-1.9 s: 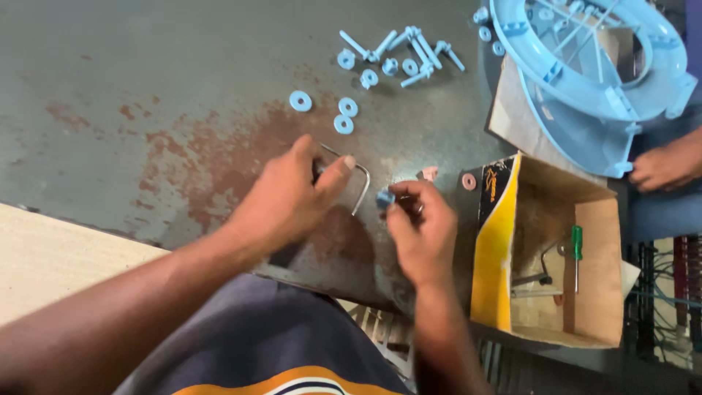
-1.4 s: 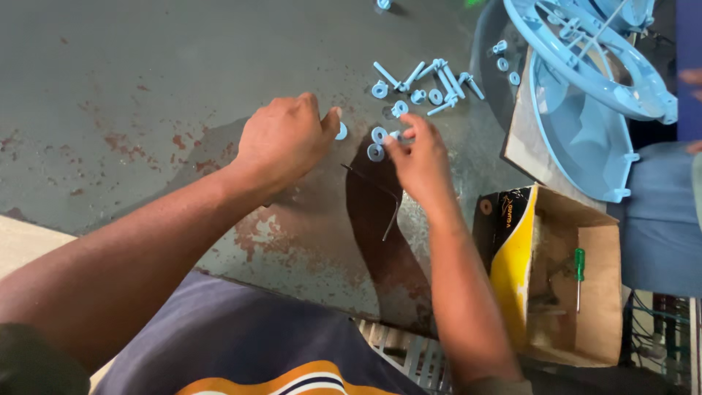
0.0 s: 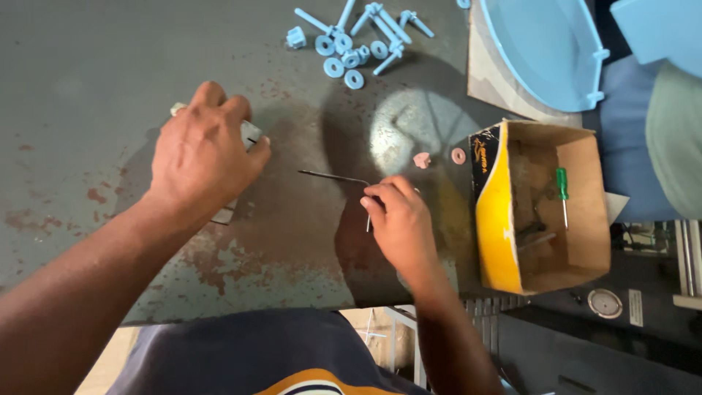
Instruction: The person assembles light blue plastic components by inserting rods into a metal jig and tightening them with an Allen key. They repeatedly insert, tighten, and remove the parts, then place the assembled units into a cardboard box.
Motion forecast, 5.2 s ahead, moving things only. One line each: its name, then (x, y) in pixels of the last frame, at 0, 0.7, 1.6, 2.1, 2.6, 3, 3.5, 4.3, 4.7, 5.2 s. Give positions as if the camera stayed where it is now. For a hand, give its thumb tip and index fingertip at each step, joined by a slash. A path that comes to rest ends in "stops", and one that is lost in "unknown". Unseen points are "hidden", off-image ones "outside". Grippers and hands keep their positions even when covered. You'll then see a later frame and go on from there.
slotted metal jig block: (234, 176) (210, 172) (190, 181) (212, 178) (229, 177) stops
metal Allen key: (349, 179) (359, 191) stops
pink plastic nut: (422, 160) (437, 149) hidden hidden hidden hidden hidden hidden hidden hidden
branched light blue plastic sprue: (421, 50) (421, 50) (421, 50) (421, 50) (451, 73) (459, 161) (461, 212) (423, 236) (426, 252) (418, 270)
light blue plastic washer: hidden hidden hidden hidden hidden (490, 88) (466, 110) (425, 145) (411, 163) (394, 185)
L-shaped pair of light blue bolts: hidden hidden hidden hidden hidden hidden hidden (441, 253) (430, 258) (447, 280)
L-shaped pair of light blue bolts: hidden hidden hidden hidden hidden hidden (377, 181) (345, 223) (340, 224) (350, 253)
left hand: (263, 142)/(241, 123) (231, 116)/(225, 111) (209, 103)/(204, 104) (211, 102)/(208, 102) (230, 83)/(223, 85) (447, 127)/(437, 82) (455, 156)/(458, 145) (413, 201)/(421, 166) (411, 210)/(410, 189) (406, 227)/(395, 199)
right hand: (370, 196)/(375, 186) (433, 151)/(434, 141) outside outside (465, 74)/(461, 43) (446, 155)/(445, 150) (469, 179)/(478, 171) (459, 182)/(444, 185) (433, 219)/(437, 199) (455, 208)/(431, 214)

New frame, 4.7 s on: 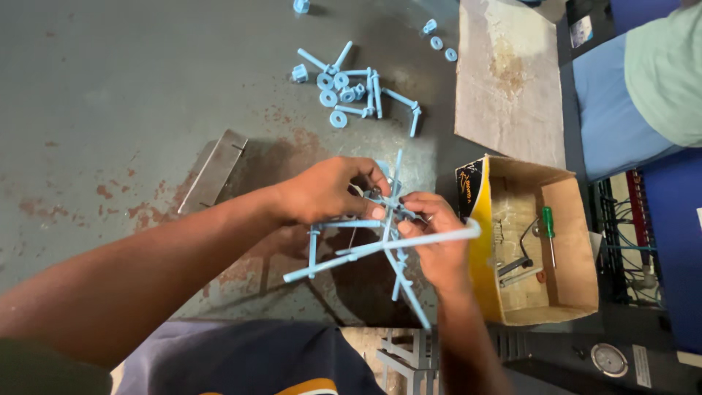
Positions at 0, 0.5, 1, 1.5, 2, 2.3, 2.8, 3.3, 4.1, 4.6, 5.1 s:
branched light blue plastic sprue: (386, 244) (384, 269) (374, 281) (359, 277) (377, 292) (373, 290) (359, 304) (353, 296) (359, 298) (354, 284) (347, 278)
light blue plastic washer: (385, 176) (370, 196) (356, 215) (372, 215) (376, 214) (379, 212) (361, 239) (365, 226) (379, 230) (373, 222) (375, 231)
light blue plastic washer: hidden hidden hidden hidden hidden hidden hidden (389, 232) (400, 249) (400, 242) (415, 250)
L-shaped pair of light blue bolts: (400, 263) (421, 290) (402, 294) (395, 315) (399, 321) (402, 325) (406, 332) (395, 291) hidden hidden hidden
L-shaped pair of light blue bolts: (316, 228) (327, 261) (308, 275) (307, 262) (302, 284) (300, 273) (270, 309) (275, 293) (300, 271) (302, 268) (287, 268)
left hand: (381, 214)/(381, 196) (380, 236)/(372, 211) (371, 238)/(367, 240) (362, 248)/(364, 230) (368, 261)/(369, 240) (382, 254)/(372, 238) (370, 283)/(366, 284) (368, 254)/(370, 275) (313, 214)/(325, 200) (364, 246)/(385, 215) (390, 222)/(374, 239)
right hand: (404, 227)/(409, 209) (428, 220)/(407, 227) (389, 251)/(388, 240) (394, 254)/(392, 243) (386, 240)/(374, 261) (389, 248)/(373, 253) (405, 310)/(406, 323) (382, 216)/(380, 177) (386, 256)/(384, 247) (382, 254)/(395, 224) (415, 249)/(419, 228)

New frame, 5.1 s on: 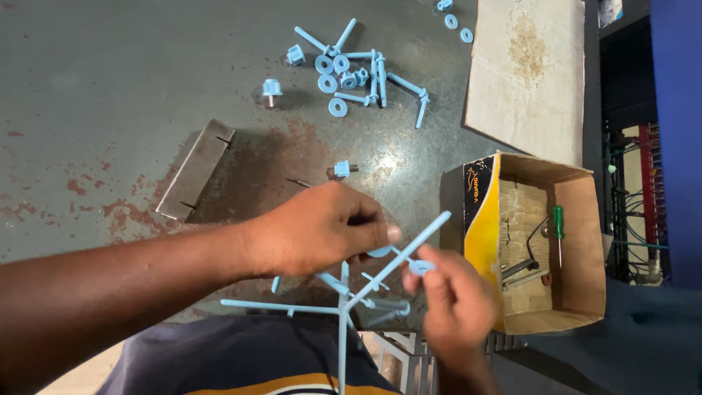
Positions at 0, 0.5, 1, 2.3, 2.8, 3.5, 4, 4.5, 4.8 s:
branched light blue plastic sprue: (344, 311) (352, 301) (348, 313) (338, 316) (332, 319) (362, 315) (369, 286) (381, 291) (385, 299)
light blue plastic washer: (380, 250) (382, 254) (374, 262) hidden hidden (285, 125) stops
light blue plastic washer: (421, 267) (425, 256) (415, 264) (402, 274) (386, 238) (363, 187) stops
L-shaped pair of light blue bolts: hidden hidden hidden hidden hidden hidden (422, 287) (474, 270) (507, 298)
L-shaped pair of light blue bolts: (280, 278) hidden hidden hidden hidden (293, 289) hidden hidden hidden
left hand: (397, 238)/(377, 252) (391, 236)/(387, 241) (377, 286)/(358, 258) (358, 266)/(367, 256) (371, 276)/(377, 258) (363, 289)/(359, 271) (362, 275)/(348, 275) (386, 279)/(371, 284) (391, 288)/(374, 291)
right hand: (421, 265)/(428, 242) (414, 264)/(424, 244) (412, 275)/(414, 248) (405, 263)/(389, 258) (390, 261)/(386, 262) (410, 232)/(388, 209) (393, 278)/(399, 267) (407, 286)/(411, 271) (420, 307)/(425, 293)

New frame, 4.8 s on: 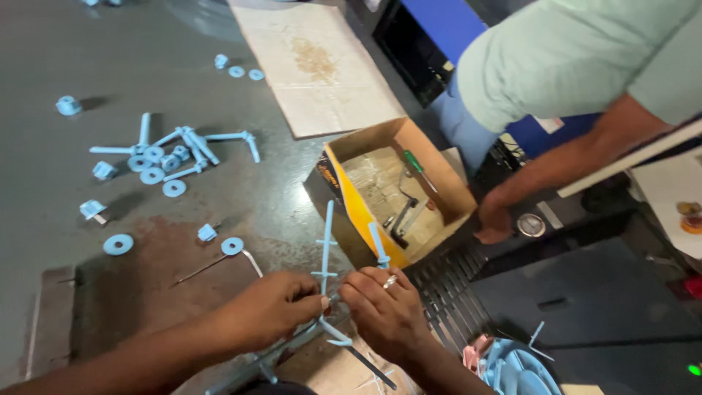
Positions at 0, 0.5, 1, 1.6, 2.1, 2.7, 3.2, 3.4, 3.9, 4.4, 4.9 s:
branched light blue plastic sprue: (322, 316) (325, 310) (297, 338) (295, 322) (366, 348) (394, 339) (381, 363) (371, 350) outside outside outside
L-shaped pair of light blue bolts: (381, 252) (366, 281) (369, 250) (272, 200) stops
L-shaped pair of light blue bolts: hidden hidden hidden hidden (298, 363) (337, 290) (367, 344) (303, 339) (240, 188) (149, 187) (149, 187)
left hand: (326, 302)/(318, 314) (328, 295)/(317, 308) (299, 325)/(292, 325) (282, 334)/(279, 311) (325, 346)/(330, 339) (354, 286)/(341, 302) (349, 358)/(356, 332) (344, 336)/(332, 347) (254, 191)/(250, 184) (293, 275)/(292, 254) outside
right hand: (350, 302)/(344, 289) (339, 304)/(344, 296) (341, 286)/(326, 283) (300, 309)/(298, 301) (361, 338)/(369, 315) (383, 342)/(399, 336) (384, 343)/(388, 334) (386, 359)/(396, 353) outside unknown

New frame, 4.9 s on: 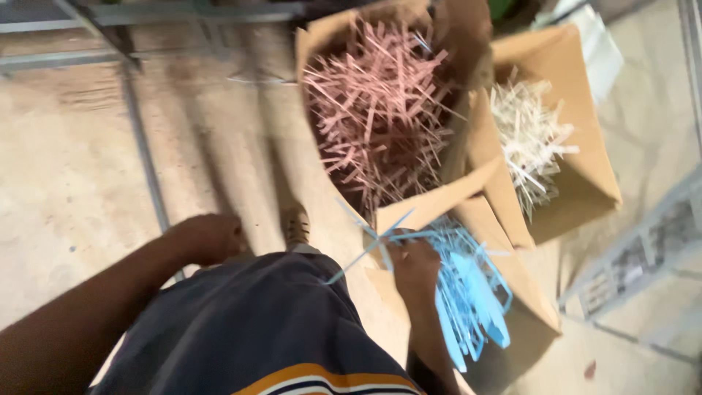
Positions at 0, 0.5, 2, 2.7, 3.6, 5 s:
left hand: (245, 245)/(237, 231) (182, 217)/(178, 210) unknown
right hand: (387, 239)/(394, 233) (319, 184)/(322, 178) unknown

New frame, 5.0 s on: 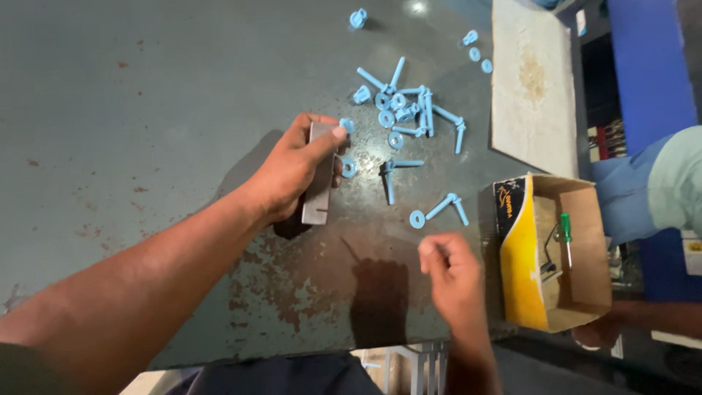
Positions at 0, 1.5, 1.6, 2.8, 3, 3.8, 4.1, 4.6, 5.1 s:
slotted metal jig block: (319, 176) (312, 173) (313, 177) (324, 221) (324, 224) (363, 223) (323, 223) stops
metal Allen key: (430, 252) (340, 170) (341, 170) (359, 203) (362, 202) (391, 197) (353, 197) (369, 207) (387, 170)
light blue nut with metal insert: (346, 127) (336, 123) (335, 122) (370, 167) (366, 170) hidden hidden hidden hidden
left hand: (337, 129)/(333, 126) (329, 123)/(325, 125) (334, 128)/(329, 126) (363, 177)/(350, 158) (365, 177)/(348, 157) (375, 236)/(355, 211) (353, 174)/(327, 159) (361, 177)/(349, 154) (362, 192)/(336, 175)
right hand: (414, 247)/(417, 244) (334, 207)/(346, 191) (337, 216)/(345, 195) (336, 234)/(347, 258) (352, 240)/(347, 243) (397, 154)/(404, 151) (372, 216)/(387, 214) (363, 246)/(358, 238) (419, 148)/(410, 147)

